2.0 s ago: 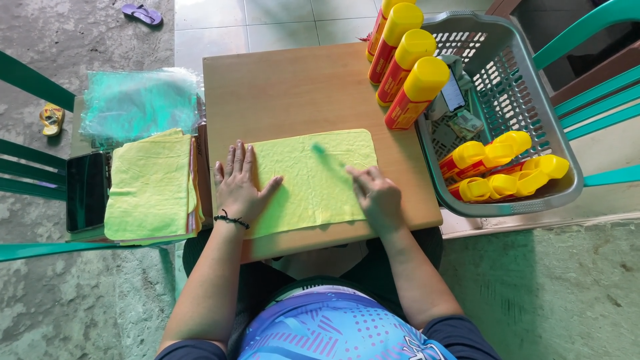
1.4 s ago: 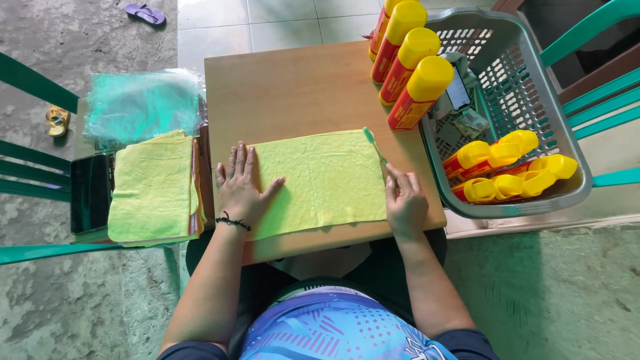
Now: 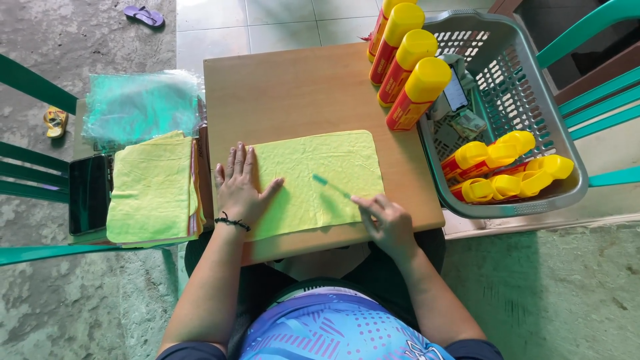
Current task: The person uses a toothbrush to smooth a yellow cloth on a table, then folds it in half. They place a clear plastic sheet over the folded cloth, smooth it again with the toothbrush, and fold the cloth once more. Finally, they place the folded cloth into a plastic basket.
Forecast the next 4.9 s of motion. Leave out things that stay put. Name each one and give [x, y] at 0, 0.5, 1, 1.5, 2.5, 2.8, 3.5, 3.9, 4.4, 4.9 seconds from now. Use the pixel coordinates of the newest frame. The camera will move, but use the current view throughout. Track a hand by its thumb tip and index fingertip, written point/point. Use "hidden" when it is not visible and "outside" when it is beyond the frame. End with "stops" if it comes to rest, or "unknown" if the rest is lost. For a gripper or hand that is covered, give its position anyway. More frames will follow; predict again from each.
green toothbrush: [351, 197] [375, 185] [365, 183] [341, 174] [329, 173] [347, 172] [372, 175] [333, 192] [341, 197] [351, 209]
left hand: [285, 181]/[252, 149] [286, 181]/[253, 149] [286, 181]/[252, 149] [281, 178]/[253, 149] [268, 174]/[263, 152] stops
right hand: [361, 212]/[352, 202] [382, 204]/[375, 187] [372, 205]/[365, 183] [355, 193]/[340, 175] [342, 191]/[327, 174] [357, 194]/[346, 173] [370, 198]/[362, 179] [346, 214]/[333, 192] [352, 220]/[339, 197] [362, 235]/[351, 209]

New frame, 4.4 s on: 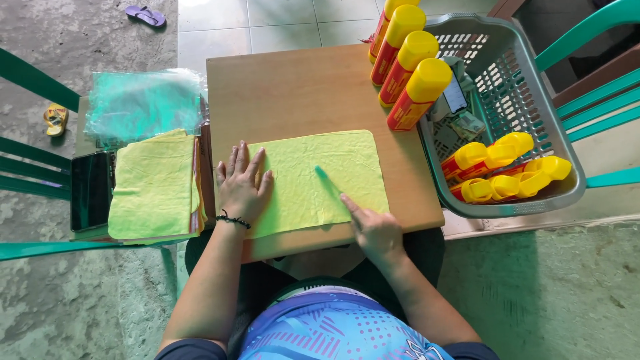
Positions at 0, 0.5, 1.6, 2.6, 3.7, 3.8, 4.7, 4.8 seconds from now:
green toothbrush: [342, 196] [352, 208] [363, 211] [313, 198] [387, 167] [401, 167] stops
left hand: [271, 174]/[263, 151] [272, 173]/[264, 150] [272, 172]/[264, 150] [265, 175]/[250, 149] [261, 169]/[239, 150] stops
right hand: [353, 220]/[340, 197] [363, 234]/[352, 208] [375, 237]/[365, 212] [325, 220]/[311, 198] [391, 184]/[390, 163] [402, 182]/[404, 164] [339, 201]/[347, 161] [339, 202]/[352, 158]

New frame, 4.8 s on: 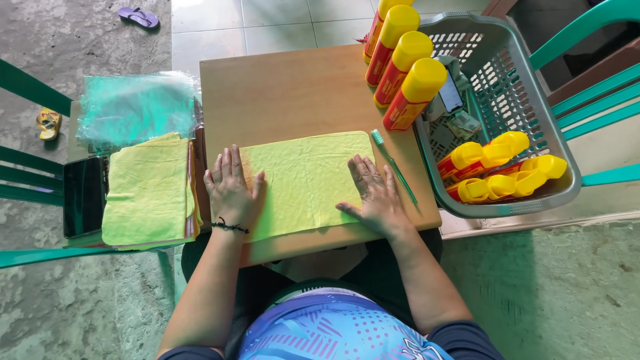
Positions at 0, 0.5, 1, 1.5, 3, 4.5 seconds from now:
yellow cloth: [302, 184] [302, 184] [302, 184] [304, 184] [340, 179] [341, 180]
left hand: [262, 173]/[236, 148] [284, 182]/[241, 148] [266, 175]/[245, 154] [248, 164]/[239, 154] [334, 140]/[337, 135] [356, 137]/[357, 134]
right hand: [336, 204]/[348, 160] [325, 204]/[340, 162] [323, 203]/[344, 156] [327, 188]/[339, 165] [343, 215]/[342, 195] [383, 206]/[379, 195]

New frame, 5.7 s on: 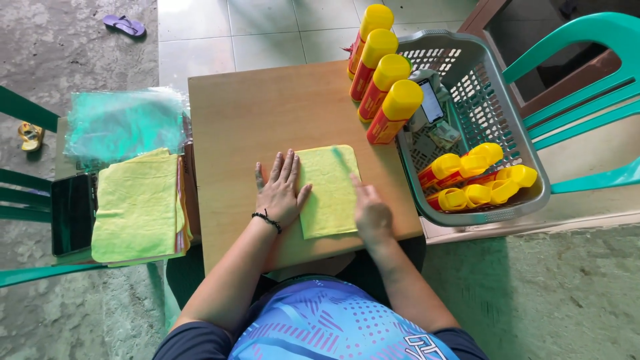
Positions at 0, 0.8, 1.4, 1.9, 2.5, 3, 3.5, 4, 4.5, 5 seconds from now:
green toothbrush: [355, 179] [366, 189] [364, 197] [367, 194] [341, 214] [349, 216] [355, 221] [359, 226] [355, 241] [407, 232]
left hand: [310, 186]/[296, 157] [316, 207]/[305, 177] [319, 213]/[306, 183] [319, 213]/[306, 184] [319, 213]/[306, 183] [319, 213]/[306, 183] [320, 217]/[306, 185] [323, 225]/[306, 185] [321, 232]/[304, 187] [321, 235]/[303, 186]
right hand: [363, 203]/[351, 174] [368, 218]/[366, 187] [366, 225]/[362, 194] [373, 224]/[367, 192] [350, 241]/[340, 211] [356, 245]/[348, 216] [364, 251]/[356, 222] [368, 255]/[359, 229] [366, 270]/[356, 244] [415, 256]/[416, 232]

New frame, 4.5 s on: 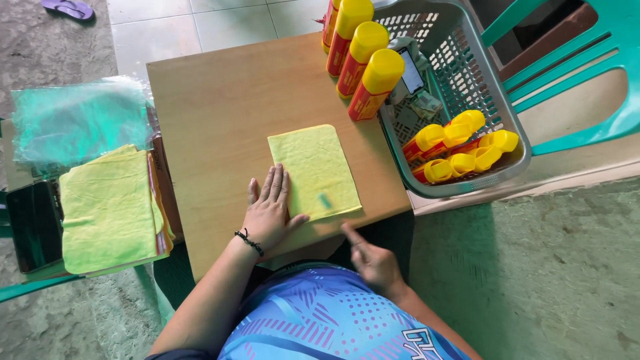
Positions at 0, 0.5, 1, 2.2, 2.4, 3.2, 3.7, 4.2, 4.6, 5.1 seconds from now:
green toothbrush: [343, 225] [394, 210] [326, 168] [335, 158] [341, 155] [312, 182] [322, 188] [326, 195] [338, 194] [332, 208]
left hand: [308, 219]/[286, 174] [308, 222]/[285, 173] [266, 165]/[255, 130] [281, 174]/[267, 139] [286, 176]/[278, 146] [297, 188]/[287, 158] [298, 186]/[284, 160] [309, 200]/[295, 170] stops
right hand: [356, 252]/[345, 227] [404, 234]/[403, 209] [327, 172]/[315, 161] [346, 178]/[331, 155] [349, 180]/[338, 151] [327, 204]/[308, 181] [338, 211]/[320, 187] [340, 220]/[324, 198] [349, 220]/[336, 195] [343, 233]/[330, 209]

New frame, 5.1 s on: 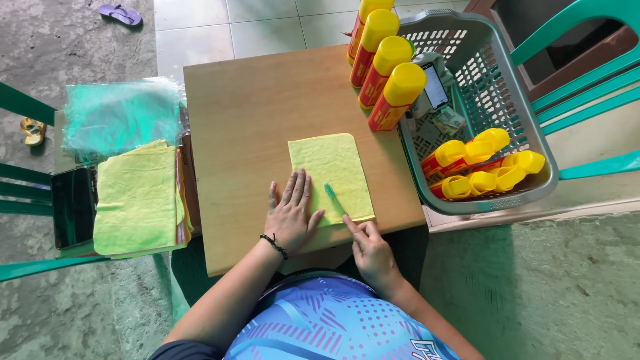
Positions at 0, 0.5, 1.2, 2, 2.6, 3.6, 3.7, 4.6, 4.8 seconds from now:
green toothbrush: [345, 216] [348, 217] [346, 191] [337, 174] [378, 166] stops
clear plastic bag: [123, 117] [123, 117] [123, 117] [123, 117] [123, 117] [123, 117] [123, 117] [177, 109] [230, 153]
left hand: [324, 211]/[309, 178] [324, 213]/[307, 179] [320, 225]/[297, 178] [300, 189]/[294, 155] [301, 189]/[288, 154] [165, 144]/[154, 121] [172, 143]/[163, 117] [170, 141]/[165, 119] [214, 175]/[219, 170]
right hand: [354, 242]/[343, 217] [356, 243]/[345, 218] [355, 203]/[347, 188] [346, 183]/[336, 173] [383, 181]/[381, 166] [176, 153]/[172, 126] [177, 139]/[161, 112] [248, 80]/[234, 83] [279, 101]/[270, 109]

